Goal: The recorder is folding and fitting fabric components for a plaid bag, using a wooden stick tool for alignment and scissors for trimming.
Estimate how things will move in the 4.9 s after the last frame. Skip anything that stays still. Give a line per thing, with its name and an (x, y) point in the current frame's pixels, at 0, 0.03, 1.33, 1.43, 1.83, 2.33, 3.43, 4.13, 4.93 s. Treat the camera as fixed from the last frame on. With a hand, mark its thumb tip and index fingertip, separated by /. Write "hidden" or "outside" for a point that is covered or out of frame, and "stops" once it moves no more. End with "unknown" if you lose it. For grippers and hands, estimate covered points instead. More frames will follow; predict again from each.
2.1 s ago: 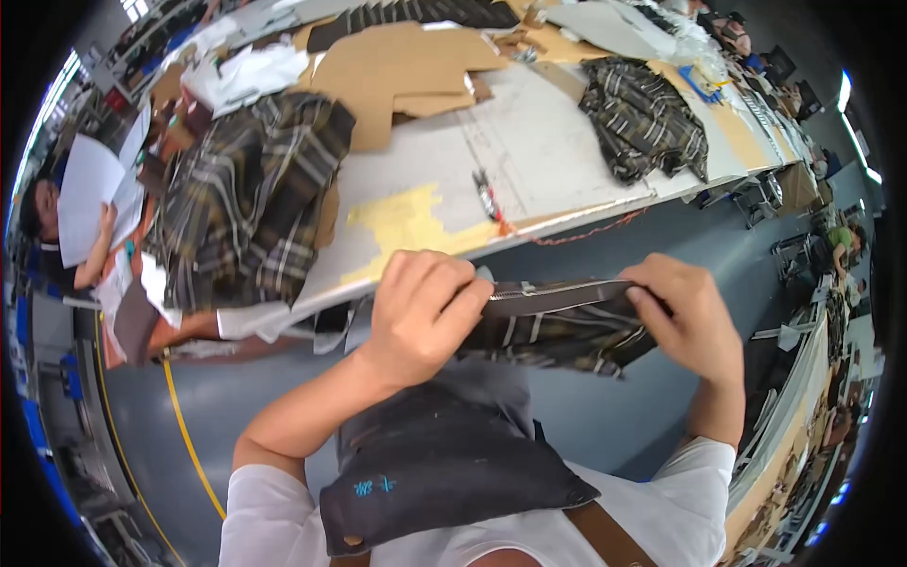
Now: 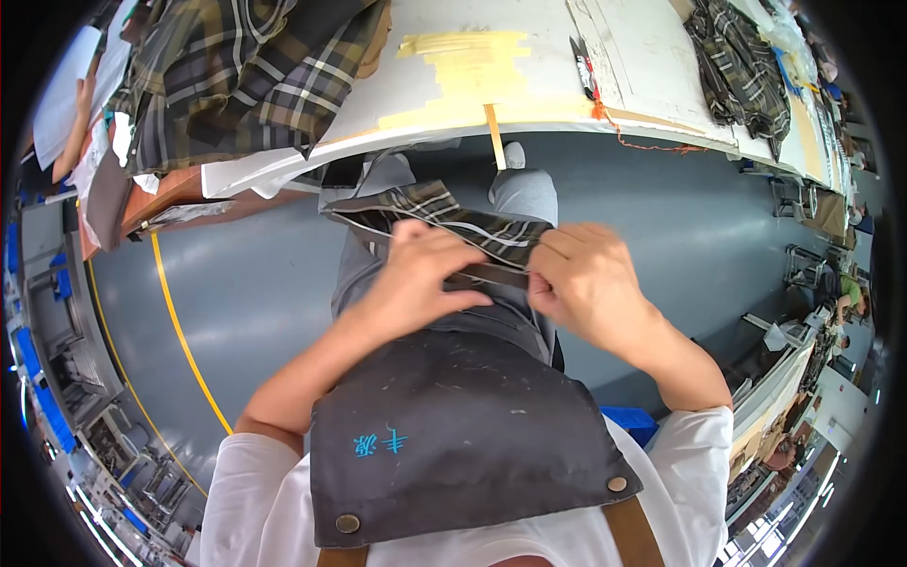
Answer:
plaid fabric bag piece with zipper: (468, 238) (467, 234) (487, 237) (485, 247) (482, 243) (481, 236) (480, 234) (487, 236) (483, 243)
left hand: (465, 282)/(463, 258) (485, 292)/(488, 268) (482, 276)/(509, 251) (488, 252)/(503, 239) (481, 206)/(494, 208) (485, 196)/(497, 206) (486, 177)/(497, 185) (492, 178)/(502, 182) (491, 197)/(501, 201)
right hand: (548, 276)/(554, 272) (534, 280)/(541, 274) (502, 236)/(516, 226) (505, 229)/(512, 221) (505, 212)/(512, 209) (510, 201)/(520, 199) (518, 185)/(524, 188) (527, 181)/(532, 183) (520, 200)/(524, 207)

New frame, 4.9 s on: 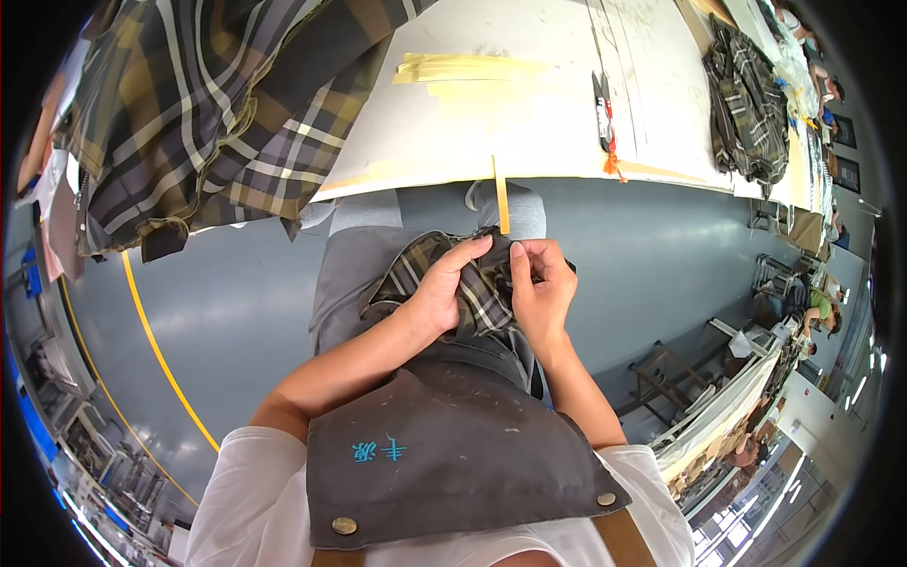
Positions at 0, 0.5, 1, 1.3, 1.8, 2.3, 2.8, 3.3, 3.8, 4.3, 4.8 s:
plaid fabric bag piece with zipper: (475, 288) (476, 291) (474, 288) (473, 286) (468, 299) (469, 295) (468, 290) (469, 287) (465, 280) (474, 261) (476, 269)
left hand: (486, 240)/(495, 243) (480, 243)/(497, 246) (475, 280)/(500, 279) (469, 317)/(504, 301) (476, 277)/(493, 272) (476, 260)/(488, 262) (469, 244)/(494, 251) (483, 236)/(502, 243) (475, 218)/(486, 230) (479, 204)/(491, 207) (478, 207)/(475, 209)
right hand: (516, 246)/(519, 253) (514, 248)/(519, 251) (505, 287)/(517, 281) (499, 306)/(513, 298) (505, 276)/(514, 266) (509, 260)/(514, 256) (507, 247)/(511, 247) (517, 240)/(521, 242) (511, 234)/(517, 238) (506, 249)/(519, 235) (509, 268)/(520, 268)

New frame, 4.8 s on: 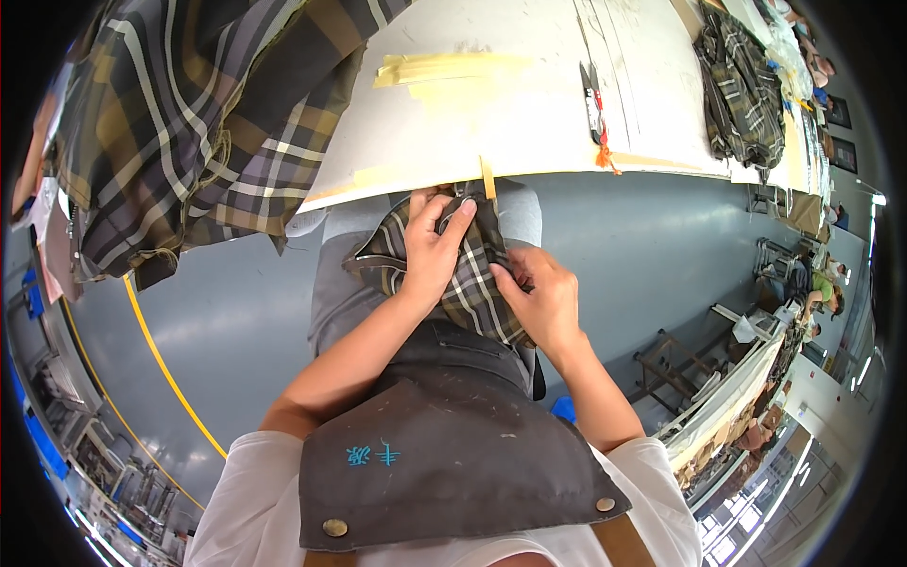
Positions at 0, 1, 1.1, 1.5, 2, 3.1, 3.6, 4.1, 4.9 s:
plaid fabric bag piece with zipper: (471, 269) (476, 272) (479, 286) stops
red-handled scissors with orange cord: (592, 103) (592, 103) (592, 103) (592, 103) (592, 103) (592, 103) (592, 103) (567, 225) (514, 229)
left hand: (470, 206)/(467, 208) (476, 189)/(487, 199) (474, 191)/(486, 196) (475, 194)/(484, 188) stops
right hand: (504, 266)/(515, 266) (479, 267)/(492, 277) (504, 234)/(505, 234) (485, 204)/(494, 200) (498, 203)/(497, 200) (499, 219)/(498, 200) (604, 121)/(626, 101) (575, 199)/(547, 223) (519, 201)/(510, 247)

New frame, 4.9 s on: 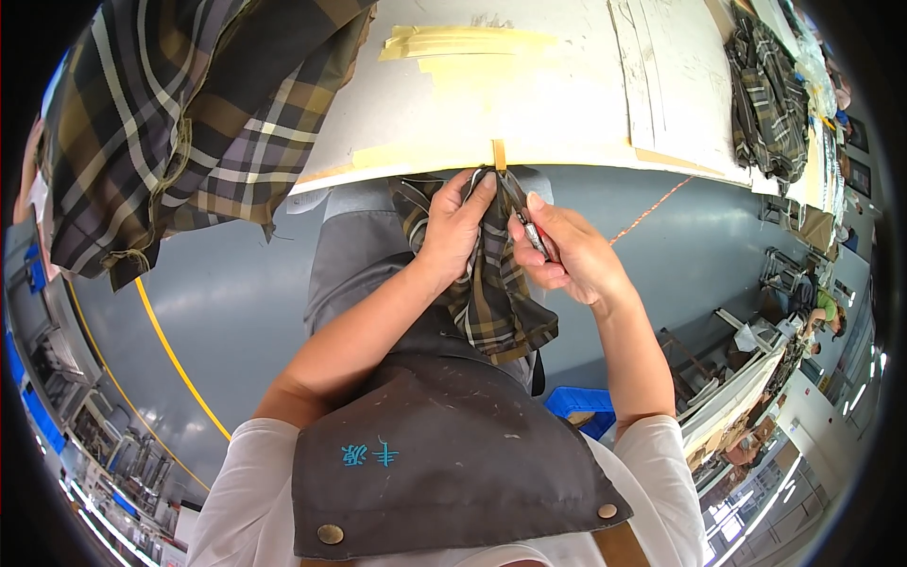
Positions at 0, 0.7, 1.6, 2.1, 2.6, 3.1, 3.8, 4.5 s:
red-handled scissors with orange cord: (527, 220) (638, 82) stops
right hand: (534, 190)/(521, 238) (512, 178)/(519, 181) (514, 173)/(518, 179) (501, 180)/(514, 184) (515, 171)/(512, 181) (498, 169)/(504, 170) (479, 186)/(497, 177) (506, 185)/(511, 174)

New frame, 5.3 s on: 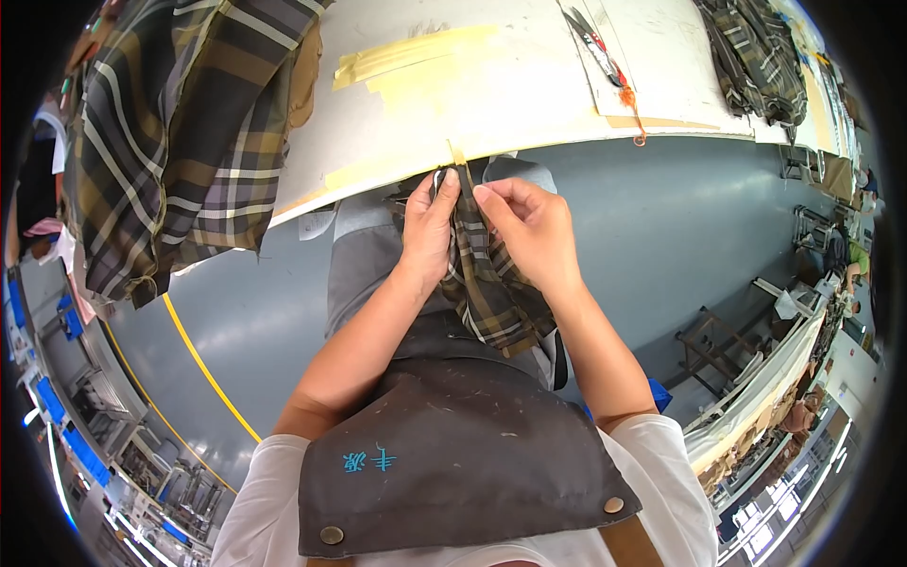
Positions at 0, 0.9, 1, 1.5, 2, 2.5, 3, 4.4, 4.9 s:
plaid fabric bag piece with zipper: (485, 274) (483, 293) (483, 296) (474, 310) (460, 288) (447, 292) (449, 297) (447, 338) (445, 349)
left hand: (449, 173)/(464, 173) (464, 214)/(473, 211) (466, 221)/(475, 217) (466, 274)/(470, 247) (387, 370)/(417, 278) (415, 352)/(411, 295) (406, 345)/(403, 297) (405, 354)/(410, 283) (424, 355)/(432, 292)
right hand: (481, 193)/(480, 197) (481, 239)/(491, 212) (482, 247)/(492, 224) (479, 286)/(479, 247) (438, 351)/(425, 320) (455, 352)/(437, 322) (457, 356)/(434, 326) (482, 367)/(452, 339) (440, 366)/(432, 318)

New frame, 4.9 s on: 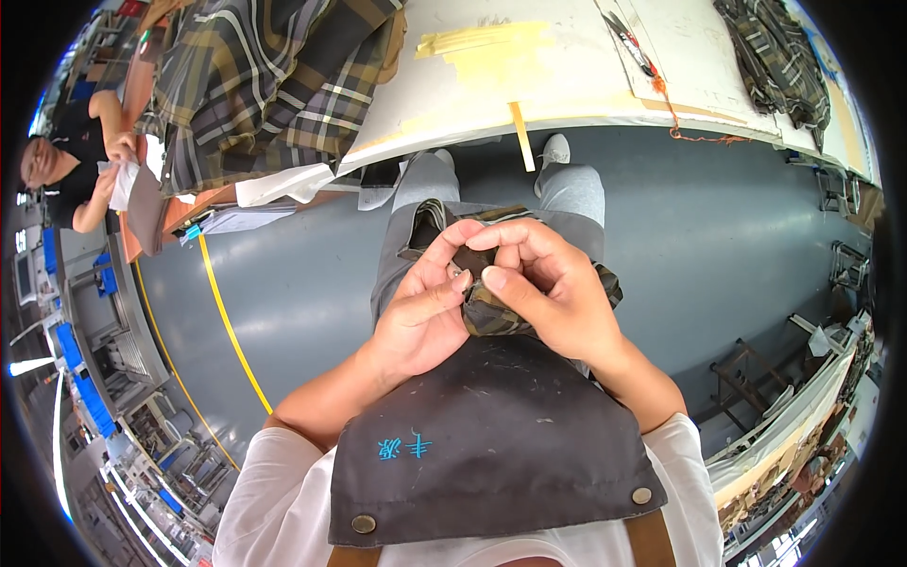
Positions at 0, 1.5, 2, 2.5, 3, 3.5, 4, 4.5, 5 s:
plaid fabric bag piece with zipper: (489, 276) (571, 295) (537, 371) (521, 275) (524, 230) (517, 219) stops
left hand: (469, 277)/(482, 225) (534, 428)/(563, 379) (501, 404)/(555, 305) (486, 284)/(502, 258) (516, 251)/(527, 219) (511, 215)/(511, 211) (512, 203)/(514, 200) (511, 188)/(520, 186) (506, 200)/(487, 203)
right hand: (483, 294)/(480, 245) (639, 10)/outside (604, 346)/(616, 339) (548, 264)/(557, 259) (551, 228)/(553, 208) (542, 211)/(544, 202) (547, 210)/(552, 207) (547, 203)/(553, 200) (552, 193)/(558, 193)

